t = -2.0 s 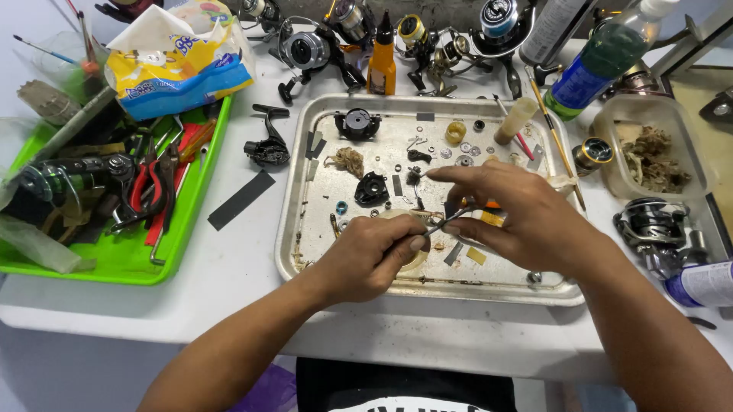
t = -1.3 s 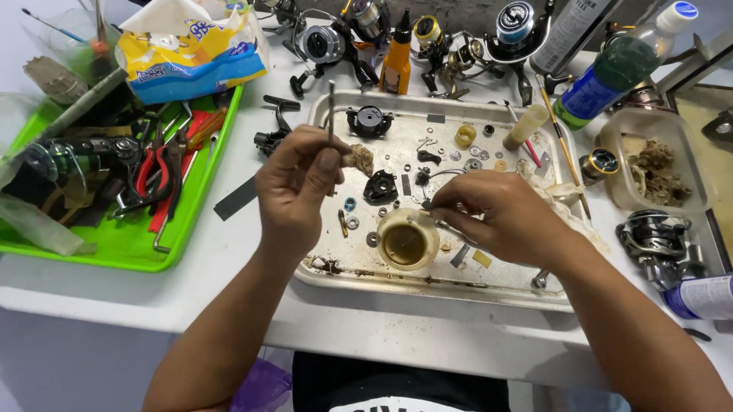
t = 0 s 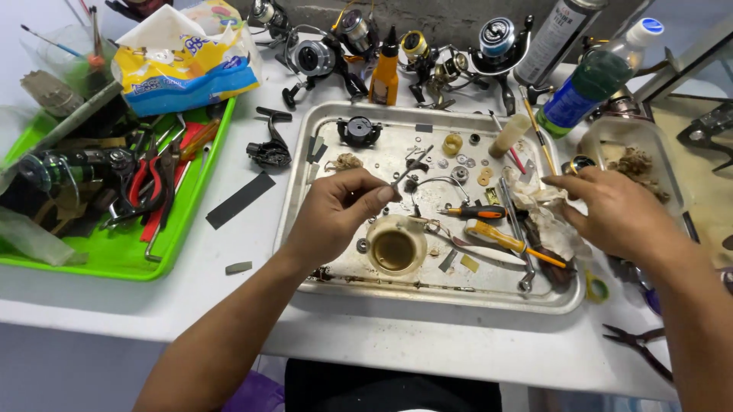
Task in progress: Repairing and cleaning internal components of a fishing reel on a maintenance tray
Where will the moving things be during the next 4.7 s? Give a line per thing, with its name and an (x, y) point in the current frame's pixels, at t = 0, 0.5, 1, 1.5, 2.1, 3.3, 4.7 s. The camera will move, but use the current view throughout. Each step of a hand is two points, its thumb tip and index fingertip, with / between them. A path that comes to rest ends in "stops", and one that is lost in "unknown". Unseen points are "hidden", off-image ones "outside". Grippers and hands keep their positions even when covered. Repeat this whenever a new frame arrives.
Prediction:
thin steel reel shaft: (411, 167) (445, 184) hidden hidden (483, 250) (443, 195) (443, 212)
stained white rag: (550, 217) (593, 203) (483, 233) (469, 231) (498, 249) (504, 214) (539, 204)
left hand: (390, 193)/(396, 199) (426, 204)/(432, 217) (460, 228)/(466, 234) (449, 234)/(455, 239) (462, 251)/(474, 247) (438, 217)/(451, 213) (439, 229)/(442, 225)
right hand: (556, 209)/(546, 180) (582, 204)/(591, 180) (469, 222)/(464, 209) (460, 225)/(465, 223) (474, 224)/(476, 210) (490, 208)/(492, 191) (547, 203)/(558, 199)

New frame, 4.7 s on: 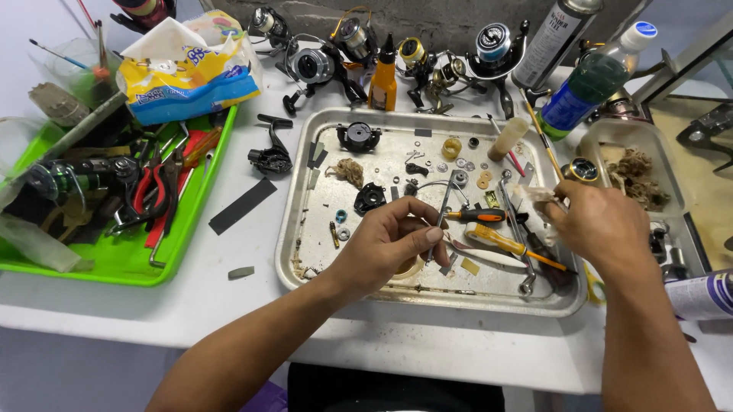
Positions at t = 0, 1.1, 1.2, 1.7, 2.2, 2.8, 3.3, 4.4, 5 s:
thin steel reel shaft: (441, 217) (464, 247) (463, 247) (464, 240) (462, 245) (464, 235) (465, 237) (466, 233) (464, 221)
small silver bearing: hidden hidden hidden (485, 212) hidden hidden (488, 220) (454, 243) hidden
left hand: (438, 234)/(440, 230) (456, 259)/(467, 257) (456, 256)/(467, 256) (452, 256)/(465, 257) (455, 259)/(465, 258) (453, 253)/(459, 252) (450, 254)/(458, 255) (449, 251)/(455, 254) (445, 238)/(448, 242)
right hand: (547, 207)/(558, 202) (490, 220)/(488, 220) (474, 235)/(473, 230) (507, 200)/(491, 200) (480, 225)/(468, 217) (482, 222)/(472, 215) (501, 213)/(493, 208) (461, 238)/(459, 232) (453, 236)/(452, 225)

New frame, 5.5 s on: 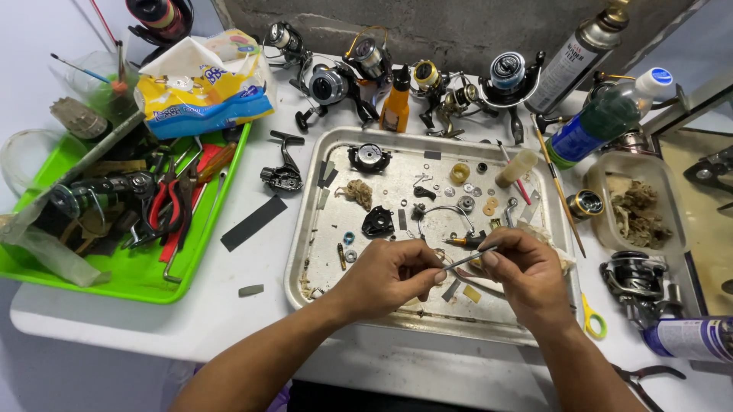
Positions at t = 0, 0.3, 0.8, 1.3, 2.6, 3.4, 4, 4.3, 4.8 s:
thin steel reel shaft: (462, 262) (466, 268) (470, 272) (463, 275) (396, 189) (384, 200) (375, 195) stops
left hand: (443, 278)/(447, 277) (446, 282)/(446, 278) (446, 288)/(445, 283) (441, 285)/(440, 284) (384, 218)/(389, 212) (369, 220)/(372, 217) (360, 216)/(363, 215) stops
right hand: (483, 254)/(481, 247) (468, 270)/(468, 260) (475, 270)/(478, 261) (476, 275)/(478, 265) (510, 248)/(503, 236) (413, 279)/(407, 268) (404, 277)/(397, 261) (406, 277)/(403, 270) (404, 283)/(411, 276)

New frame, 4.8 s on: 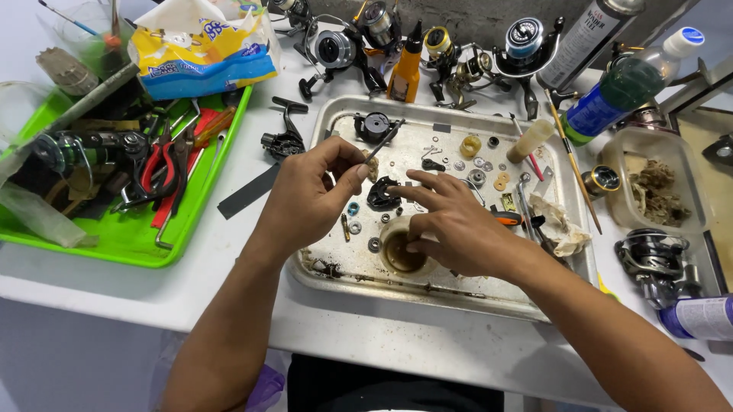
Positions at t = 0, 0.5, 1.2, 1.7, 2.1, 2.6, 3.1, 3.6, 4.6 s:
thin steel reel shaft: (384, 141) (385, 141) (387, 143) (388, 143) (387, 161) (352, 176) (338, 186) (343, 185) hidden
stained white rag: (559, 225) (559, 225) (559, 225) (559, 225) (559, 225) (559, 225) (563, 221) (578, 167) (482, 222)
left hand: (364, 167)/(368, 167) (366, 168)/(368, 168) (369, 167)/(372, 169) (374, 174)/(382, 175) (380, 188)/(393, 179) (340, 191)/(334, 193) (316, 205)/(306, 197) (319, 203)/(311, 198) (429, 224)/(428, 196)
right hand: (411, 251)/(418, 245) (407, 250)/(402, 235) (401, 244)/(414, 243) (407, 251)/(406, 244) (405, 250)/(420, 248) (528, 209)/(532, 183) (558, 223)/(568, 205) (576, 175)/(581, 172) (482, 234)/(479, 224)

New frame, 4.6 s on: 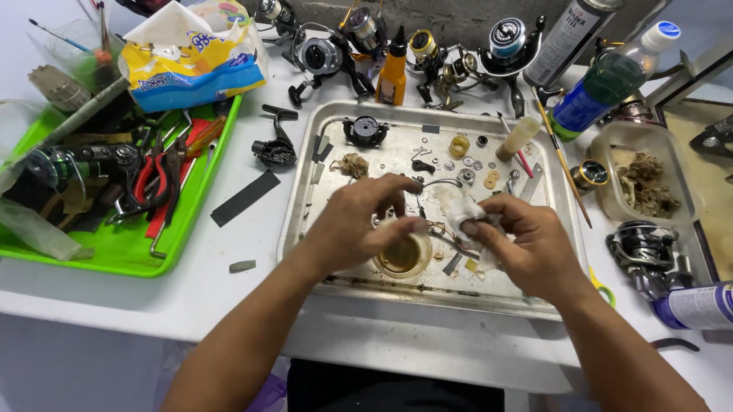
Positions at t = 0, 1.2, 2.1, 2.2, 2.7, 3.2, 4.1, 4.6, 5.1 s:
stained white rag: (465, 217) (449, 247) (452, 284) (447, 285) (438, 276) (435, 280) (550, 213) stops
left hand: (418, 222)/(416, 195) (449, 241)/(451, 223) (448, 254)/(431, 259) (447, 250)/(428, 256) (457, 265)/(420, 250) (450, 245)/(427, 248) (372, 178)/(364, 180) (387, 224)/(381, 213) (381, 235)/(388, 223)
right hand: (470, 230)/(467, 220) (447, 245)/(446, 249) (442, 257)/(440, 263) (439, 256)/(437, 262) (442, 261)/(458, 275) (441, 261)/(442, 269) (549, 190)/(561, 177) (470, 225)/(469, 216) (436, 260)/(432, 252)

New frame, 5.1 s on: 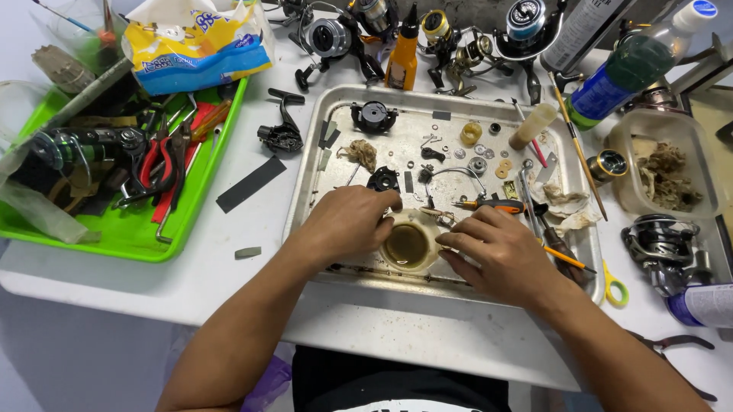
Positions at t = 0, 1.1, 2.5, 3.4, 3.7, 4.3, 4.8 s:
short brass worm shaft: (343, 219) (343, 219) (343, 219) (343, 219) (343, 219) (375, 215) (402, 211)
left hand: (387, 223)/(395, 211) (378, 174)/(372, 168) (313, 128)/(345, 152) (345, 166)/(333, 156) (341, 163)/(328, 155) (330, 140)/(317, 145) (348, 153)/(336, 149)
right hand: (443, 250)/(439, 241) (463, 229)/(458, 221) (484, 207)/(483, 197) (394, 228)/(385, 202) (366, 236)/(363, 220) (345, 226)/(354, 220) (420, 228)/(429, 221)

